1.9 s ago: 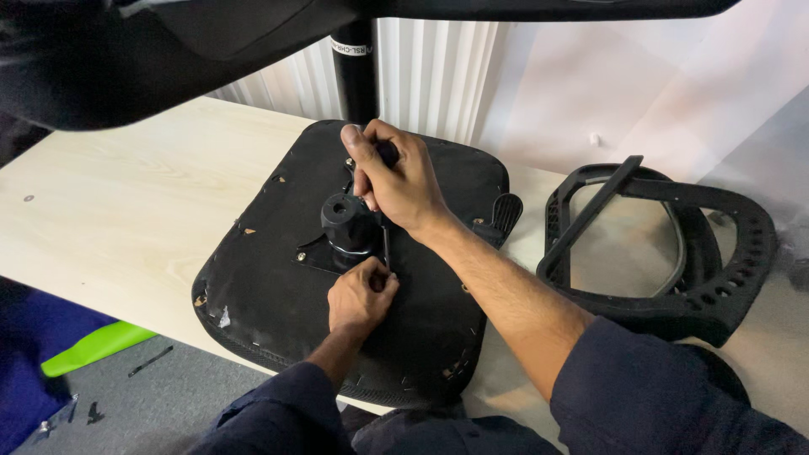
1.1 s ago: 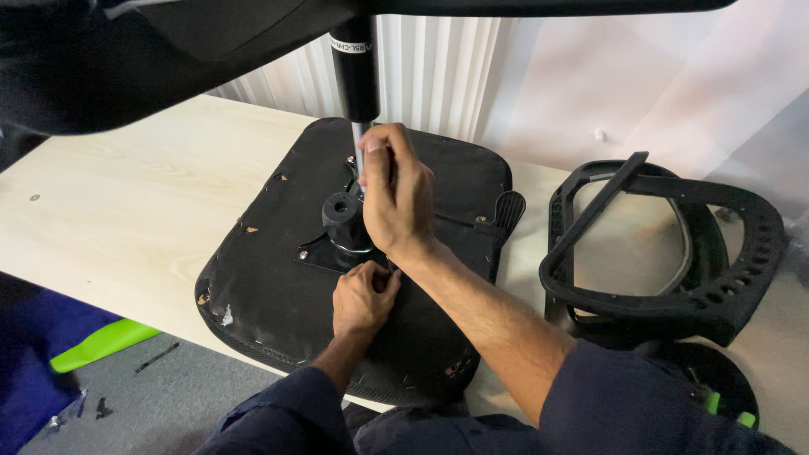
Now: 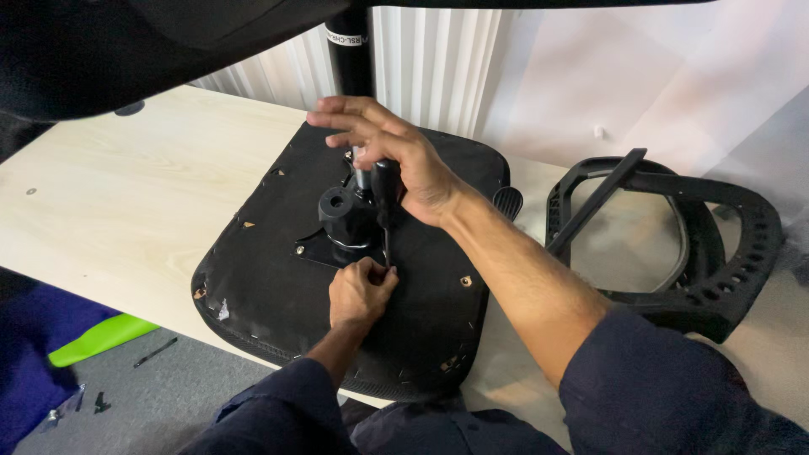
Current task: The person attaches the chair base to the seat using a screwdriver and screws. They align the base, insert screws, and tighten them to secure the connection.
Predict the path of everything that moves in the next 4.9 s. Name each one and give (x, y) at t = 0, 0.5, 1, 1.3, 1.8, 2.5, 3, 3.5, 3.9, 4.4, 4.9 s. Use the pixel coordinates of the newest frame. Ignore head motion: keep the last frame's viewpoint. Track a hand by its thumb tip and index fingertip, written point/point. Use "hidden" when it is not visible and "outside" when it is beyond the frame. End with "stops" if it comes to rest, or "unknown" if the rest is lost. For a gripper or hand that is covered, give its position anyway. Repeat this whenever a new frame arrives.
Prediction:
black-handled screwdriver: (384, 203) (393, 192) (388, 186) (388, 183) (379, 193) (388, 190) (387, 192) (389, 197) (474, 171) (468, 192) (461, 195)
right hand: (367, 157)/(328, 125) (387, 98)/(373, 161) (376, 136)/(374, 117) (367, 157)/(378, 128) (339, 178)/(368, 150) (372, 183)/(394, 153) (371, 186)/(379, 162) (378, 204)/(378, 171) (465, 168)/(474, 144) (456, 188)/(466, 166) (446, 192)/(459, 170)

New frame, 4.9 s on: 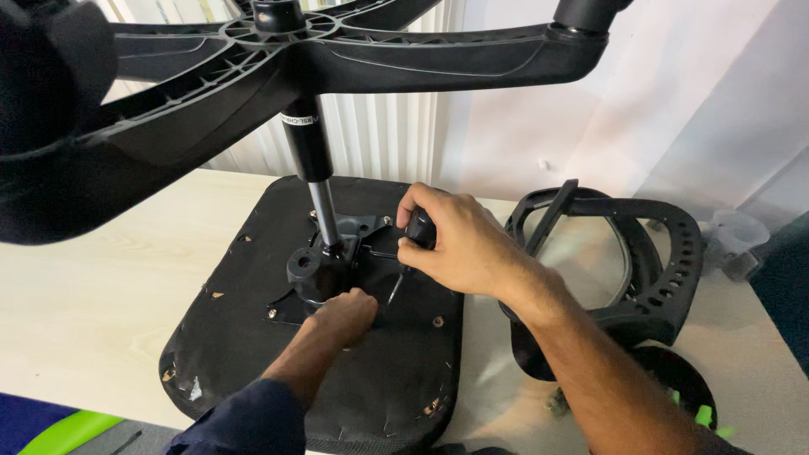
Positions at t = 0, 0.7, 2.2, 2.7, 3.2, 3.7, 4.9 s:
black-handled screwdriver: (413, 248) (416, 257) (318, 274) (275, 280) (241, 266) (221, 260) (220, 260)
small silver screw: (272, 312) (272, 312) (272, 312) (266, 325) (217, 317) (198, 305) (202, 305)
left hand: (357, 330)/(359, 318) (356, 322)/(352, 322) (322, 353)/(316, 343) (283, 329)/(273, 312) (277, 318)/(282, 304) (273, 314)/(279, 302) (272, 313)/(278, 305)
right hand: (400, 246)/(409, 225) (402, 252)/(411, 231) (316, 268)/(320, 241) (274, 278)/(275, 252) (239, 262)/(242, 237) (224, 256)/(224, 232) (204, 251)/(233, 237)

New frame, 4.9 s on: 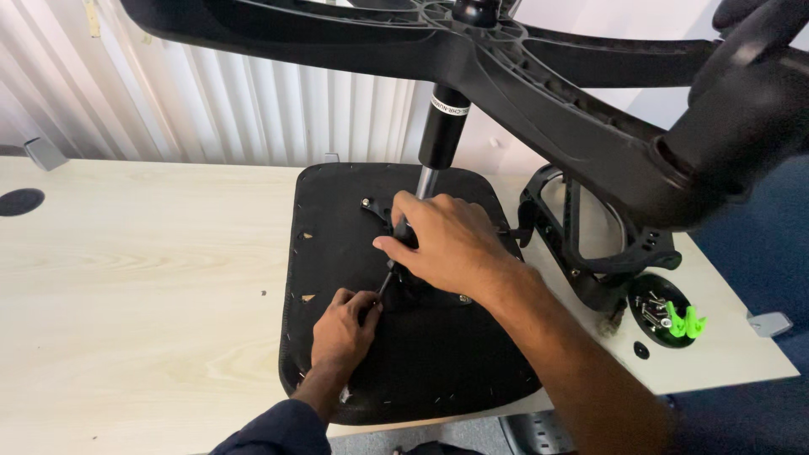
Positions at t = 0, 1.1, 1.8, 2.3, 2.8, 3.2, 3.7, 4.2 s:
black-handled screwdriver: (397, 253) (377, 251) (390, 251) (382, 245) (390, 244) (382, 236) (392, 237) (390, 247)
small silver screw: (378, 302) (367, 308) (344, 300) (353, 296) (351, 298) (351, 287) stops
right hand: (381, 245)/(402, 227) (351, 239)/(383, 224) (388, 251)/(389, 223) (369, 245)/(395, 224) (379, 223)/(418, 220) (365, 230)/(370, 202) (384, 226)/(411, 207) (379, 238)/(408, 219)

